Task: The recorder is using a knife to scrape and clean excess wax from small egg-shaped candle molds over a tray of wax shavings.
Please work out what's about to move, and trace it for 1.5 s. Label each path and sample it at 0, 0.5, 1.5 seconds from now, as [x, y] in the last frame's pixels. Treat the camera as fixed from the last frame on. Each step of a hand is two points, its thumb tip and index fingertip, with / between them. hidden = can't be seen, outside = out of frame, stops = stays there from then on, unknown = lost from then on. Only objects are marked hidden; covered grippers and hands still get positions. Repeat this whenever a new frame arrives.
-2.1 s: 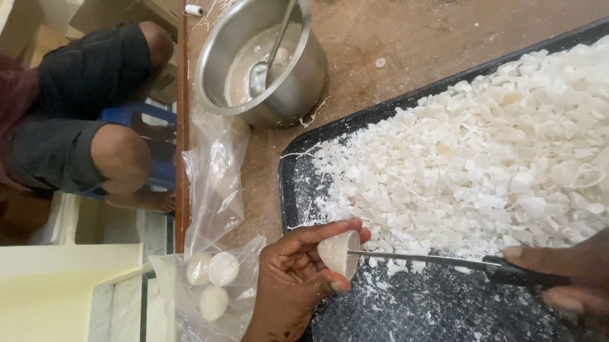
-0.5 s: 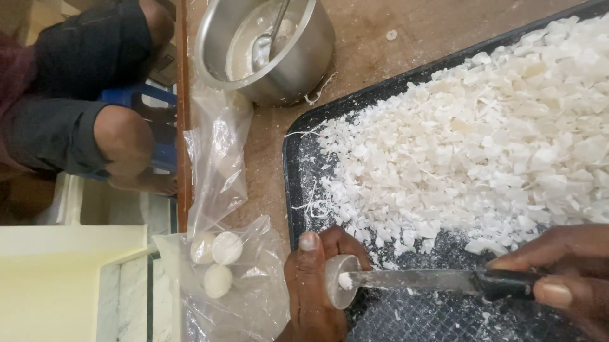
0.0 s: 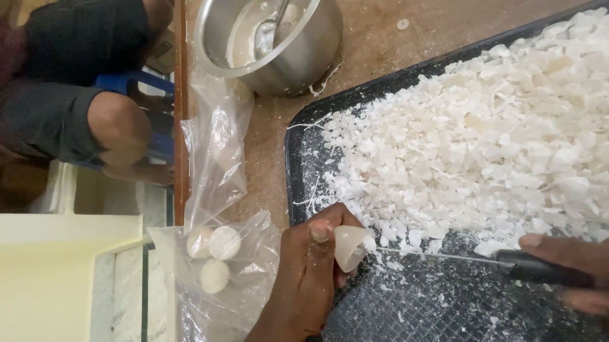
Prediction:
black-handled knife: [470, 268] [476, 267] [490, 266]
small half-egg wax candle mold: [350, 247] [351, 256] [347, 267]
left hand: [316, 212]/[361, 255] [324, 208]/[363, 257] [325, 208]/[371, 238]

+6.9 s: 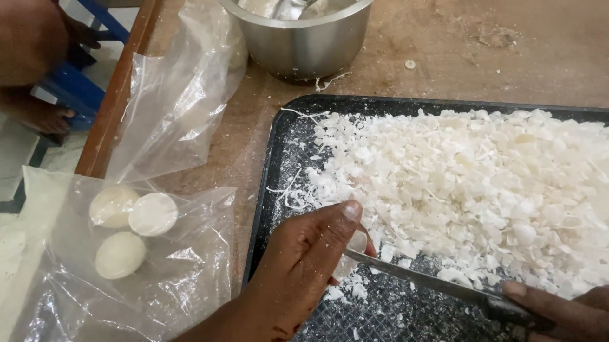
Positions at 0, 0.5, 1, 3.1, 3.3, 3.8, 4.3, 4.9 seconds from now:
black-handled knife: hidden hidden hidden [471, 308] [471, 305] [440, 309] [480, 271] [470, 287]
small half-egg wax candle mold: [350, 252] [349, 247] [356, 231] [361, 257] [360, 256] [359, 244] [352, 220] [355, 243]
left hand: [352, 211]/[369, 253] [364, 217]/[377, 239] [342, 199]/[381, 209] [377, 267]/[385, 266] [373, 277]/[392, 258] [379, 289]/[394, 219] [368, 261]/[370, 188] [375, 282]/[359, 214]

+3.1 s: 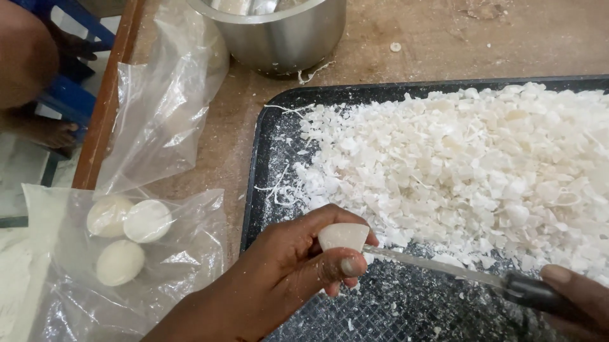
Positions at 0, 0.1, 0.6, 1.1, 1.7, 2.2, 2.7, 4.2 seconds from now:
black-handled knife: [476, 277] [475, 275] [442, 281] [483, 240] [473, 257] [456, 278] [464, 256] [396, 221]
small half-egg wax candle mold: [344, 240] [341, 239] [337, 227] [328, 204] [337, 226] [347, 252] [361, 232] [314, 182]
left hand: [356, 249]/[371, 247] [351, 260]/[376, 238] [359, 271]/[373, 199] [346, 244]/[345, 169] [358, 264]/[339, 197] [367, 285]/[365, 229] [393, 288]/[370, 188] [257, 133]/[335, 167]
right hand: [554, 329]/[538, 285] [542, 312]/[528, 270] [521, 301]/[503, 296] [581, 294]/[564, 258] [547, 305]/[541, 252] [511, 309]/[504, 279] [521, 280]/[507, 259] [482, 262]/[465, 277]

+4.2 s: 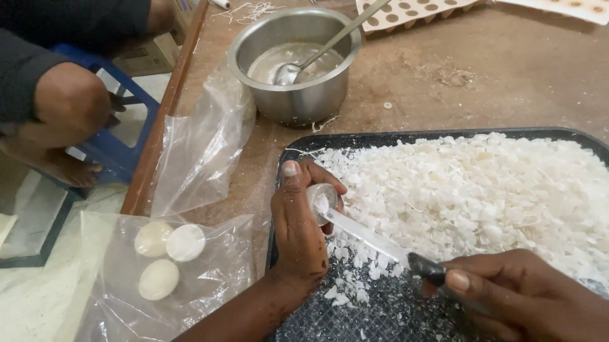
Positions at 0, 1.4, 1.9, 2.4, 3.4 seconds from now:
black-handled knife: [385, 247] [398, 246] [420, 237] [410, 248] [445, 248]
small half-egg wax candle mold: [322, 202] [319, 206] [332, 219] [322, 221] [329, 247]
left hand: [282, 165]/[336, 193] [292, 158]/[333, 196] [332, 166]/[340, 219] [311, 160]/[340, 214] [351, 186]/[346, 250]
right hand: [457, 280]/[446, 296] [460, 272]/[454, 280] [486, 274]/[470, 231] [469, 270]/[472, 267] [494, 263]/[480, 242]

